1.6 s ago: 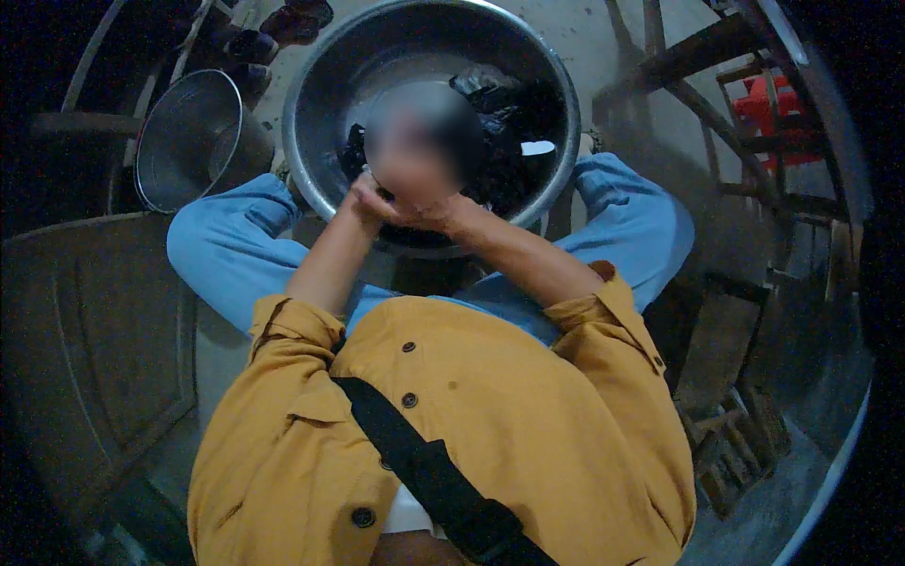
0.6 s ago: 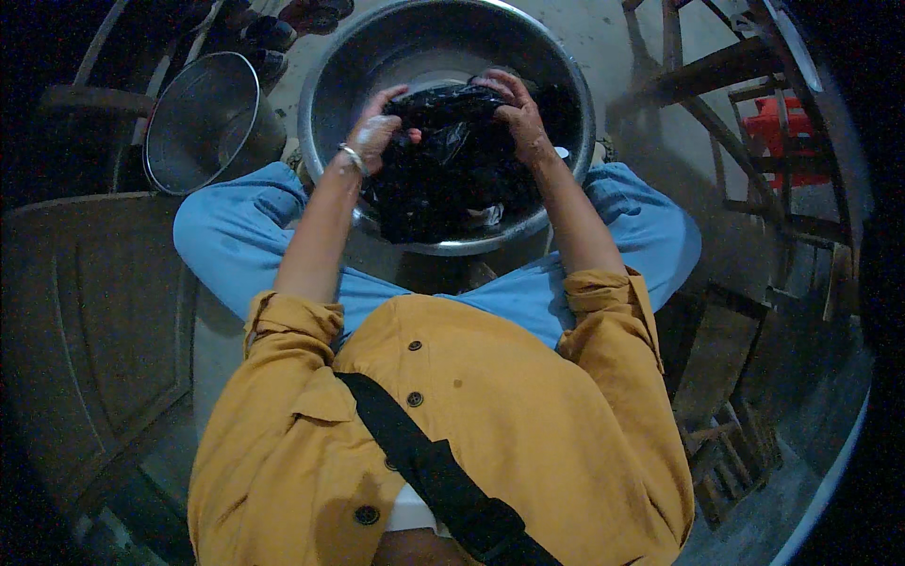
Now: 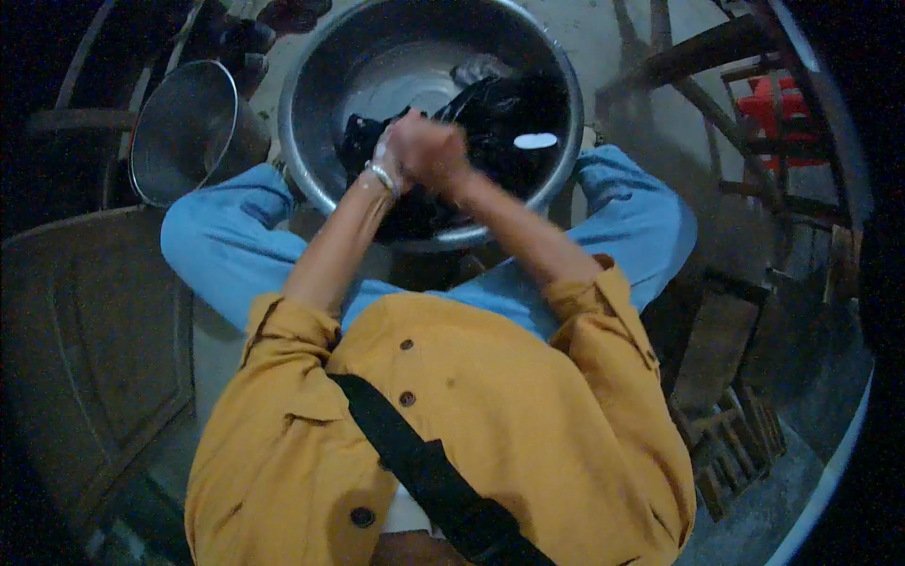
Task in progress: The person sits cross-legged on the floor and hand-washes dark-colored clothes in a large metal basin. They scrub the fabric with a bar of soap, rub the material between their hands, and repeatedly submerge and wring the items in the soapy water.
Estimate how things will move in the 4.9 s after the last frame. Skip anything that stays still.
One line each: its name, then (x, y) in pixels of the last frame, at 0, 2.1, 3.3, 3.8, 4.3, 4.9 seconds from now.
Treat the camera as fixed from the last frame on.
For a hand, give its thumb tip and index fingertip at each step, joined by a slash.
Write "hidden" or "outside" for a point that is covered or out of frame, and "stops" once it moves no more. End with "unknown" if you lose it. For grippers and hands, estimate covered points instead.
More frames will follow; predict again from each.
black wet garment: (478, 127) (478, 127) (444, 159) (447, 154) (448, 170) (451, 146)
left hand: (421, 113)/(436, 127) (433, 126)/(442, 135) (443, 125)/(443, 118) (437, 118)/(447, 119) (426, 113)/(447, 117) (438, 140)/(438, 127)
right hand: (408, 129)/(415, 127) (416, 129)/(415, 125) (423, 116)/(430, 109) (434, 101)/(428, 87) (419, 126)/(424, 117) (477, 105)/(475, 91)

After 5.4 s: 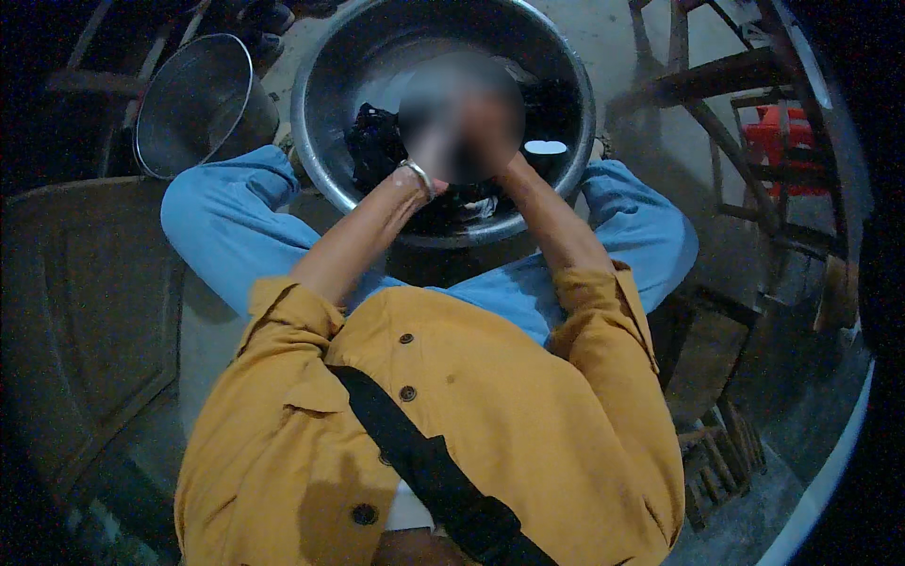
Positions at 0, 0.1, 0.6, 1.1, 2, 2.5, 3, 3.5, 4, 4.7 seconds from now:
black wet garment: (455, 164) (497, 154) (460, 119) (449, 162) (476, 126) (485, 133) (470, 126) (459, 158) (447, 146) (455, 158)
left hand: (439, 128)/(450, 132) (445, 125)/(461, 128) (461, 138)/(459, 116) (440, 109)/(453, 130) (445, 111)/(455, 116) (430, 113)/(447, 121) (442, 143)/(446, 124) (443, 119)/(450, 124) (445, 108)/(444, 109) (435, 115)/(458, 122)
right hand: (430, 118)/(438, 117) (417, 130)/(427, 127) (489, 109)/(482, 93) (427, 120)/(434, 120) (518, 88)/(509, 69) (406, 137)/(413, 141) (497, 88)/(489, 71) (437, 113)/(441, 114) (457, 134)/(460, 124) (438, 118)/(451, 110)

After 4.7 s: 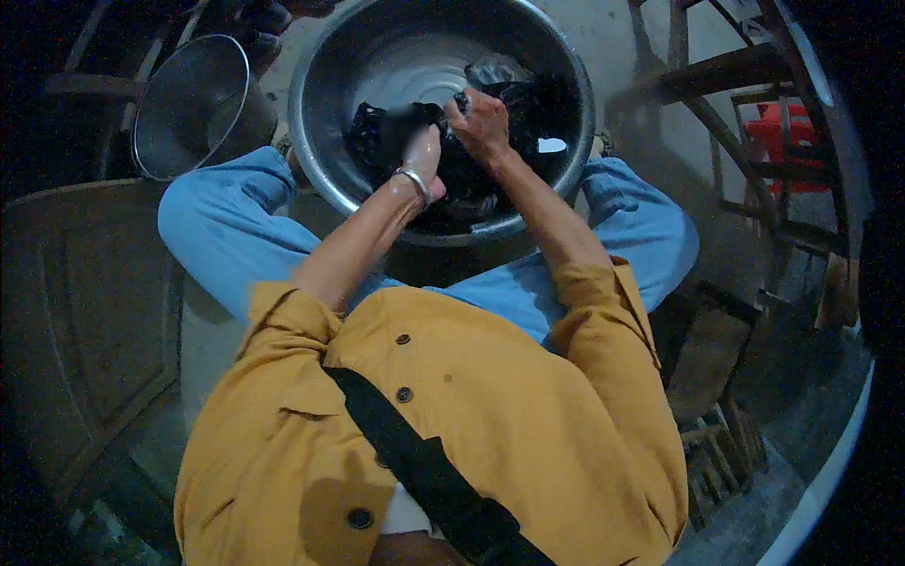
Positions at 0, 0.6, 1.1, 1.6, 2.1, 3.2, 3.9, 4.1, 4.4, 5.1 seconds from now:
black wet garment: (452, 156) (430, 125) (441, 133) (419, 126) (424, 131) (430, 131) (437, 144) (450, 148) (451, 143) (441, 142)
white bar of soap: (550, 144) hidden hidden hidden (537, 128) (512, 91) (422, 173) (488, 139) hidden hidden
left hand: (431, 113)/(454, 120) (379, 69)/(414, 78) (426, 103)/(415, 90) (319, 100)/(305, 106) (354, 116)/(325, 99) (372, 153)/(364, 142) (419, 177)/(427, 152) (427, 171)/(432, 147) (460, 180)/(448, 160) (438, 127)/(445, 114)
right hand: (433, 116)/(447, 108) (478, 131)/(485, 113) (460, 78)/(449, 79) (519, 153)/(517, 135) (526, 133)/(539, 131) (505, 94)/(508, 100) (448, 190)/(423, 180) (488, 147)/(479, 126) (484, 139)/(492, 127) (450, 121)/(449, 101)

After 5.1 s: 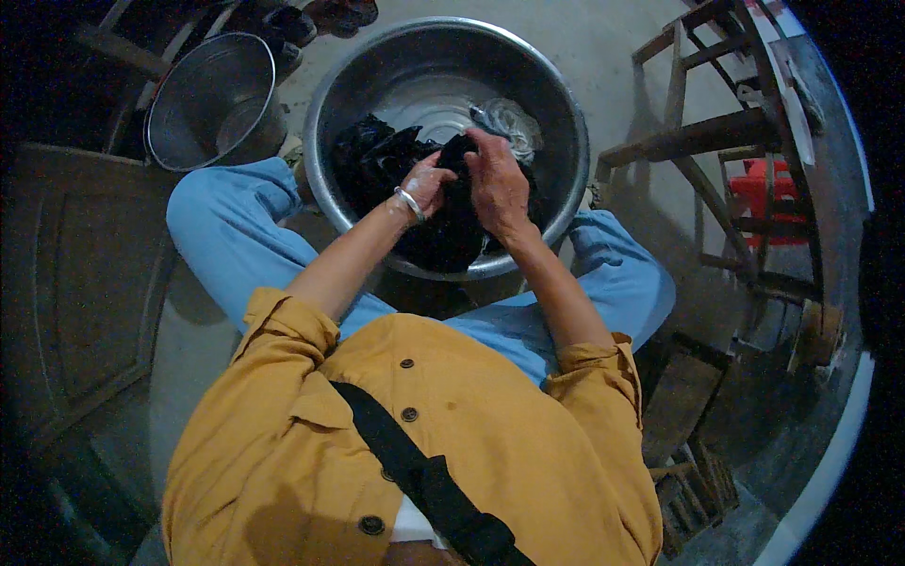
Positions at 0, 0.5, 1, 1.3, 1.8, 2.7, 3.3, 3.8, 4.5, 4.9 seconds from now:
black wet garment: (452, 181) (463, 220) (496, 170) (458, 216) (466, 180) (455, 186) (446, 171) (471, 158) (460, 190) (458, 176)
white bar of soap: hidden hidden hidden hidden hidden (480, 143) (491, 204) (476, 242) stops
left hand: (451, 166)/(459, 155) (451, 145)/(475, 157) (464, 191)/(471, 180) (460, 178)/(470, 179) (470, 152)/(476, 150) (452, 177)/(458, 155) (432, 151)/(440, 134) (455, 140)/(454, 132) (470, 152)/(465, 156) (441, 143)/(445, 137)
right hand: (466, 163)/(468, 144) (468, 156)/(478, 133) (578, 120)/(578, 111) (476, 161)/(477, 153) (481, 147)/(480, 143) (464, 145)/(464, 125) (478, 179)/(488, 137) (516, 140)/(511, 120) (465, 131)/(467, 143) (507, 165)/(500, 147)

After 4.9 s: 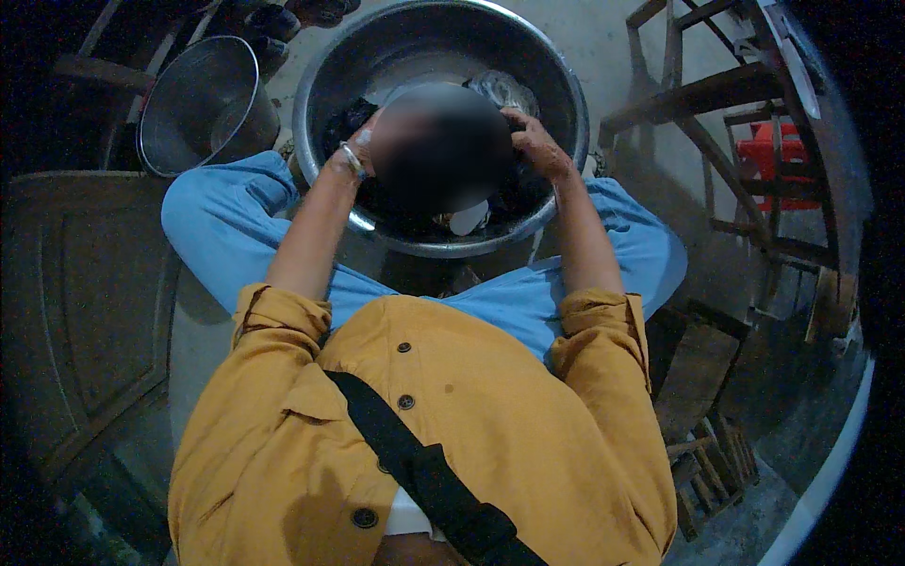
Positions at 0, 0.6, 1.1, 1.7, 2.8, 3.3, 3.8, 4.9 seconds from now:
black wet garment: (450, 153) (494, 167) (464, 152) (406, 152) (442, 178) (434, 155) (460, 151) (447, 155)
left hand: (428, 120)/(432, 115) (452, 132)/(463, 137) (449, 139)/(450, 130) (448, 132)/(469, 137) (457, 149)/(455, 147) (444, 105)/(451, 123) (441, 127)/(452, 134) (438, 165)/(430, 159)
right hand: (500, 137)/(491, 120) (435, 131)/(444, 123) (508, 105)/(501, 104) (444, 117)/(456, 127) (427, 134)/(435, 136) (454, 140)/(457, 130) (498, 117)/(488, 101) (451, 210)/(446, 202)

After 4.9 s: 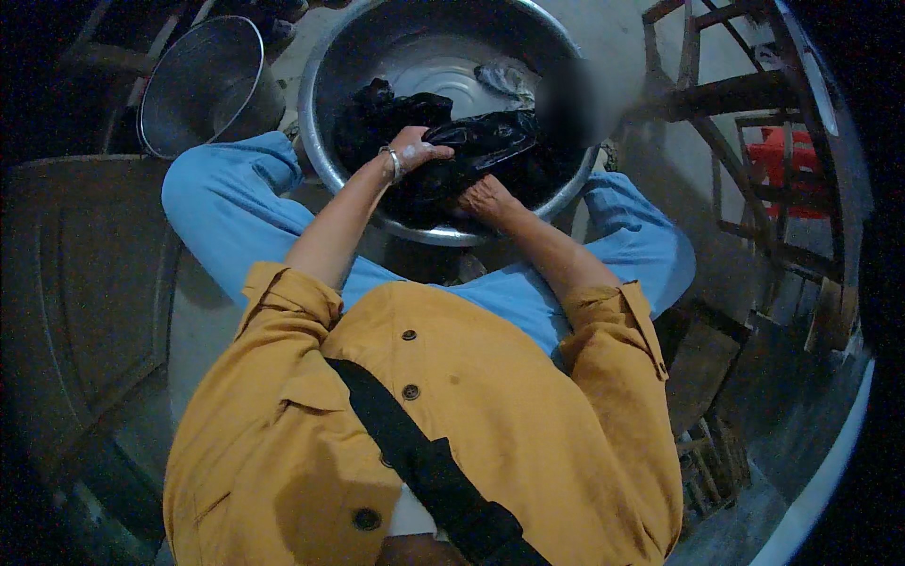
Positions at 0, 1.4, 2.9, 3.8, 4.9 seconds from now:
black wet garment: (460, 141) (444, 166) (470, 150) (443, 133) (460, 152)
white bar of soap: hidden (464, 143) (517, 189) stops
left hand: (450, 152)/(441, 145) (446, 161)/(437, 165) (448, 163)/(457, 136) (489, 138)/(468, 139) (467, 150)/(463, 133)
right hand: (460, 198)/(455, 189) (470, 147)/(481, 136) (524, 114)/(512, 89) (475, 95)/(481, 104) (455, 109)/(461, 113)

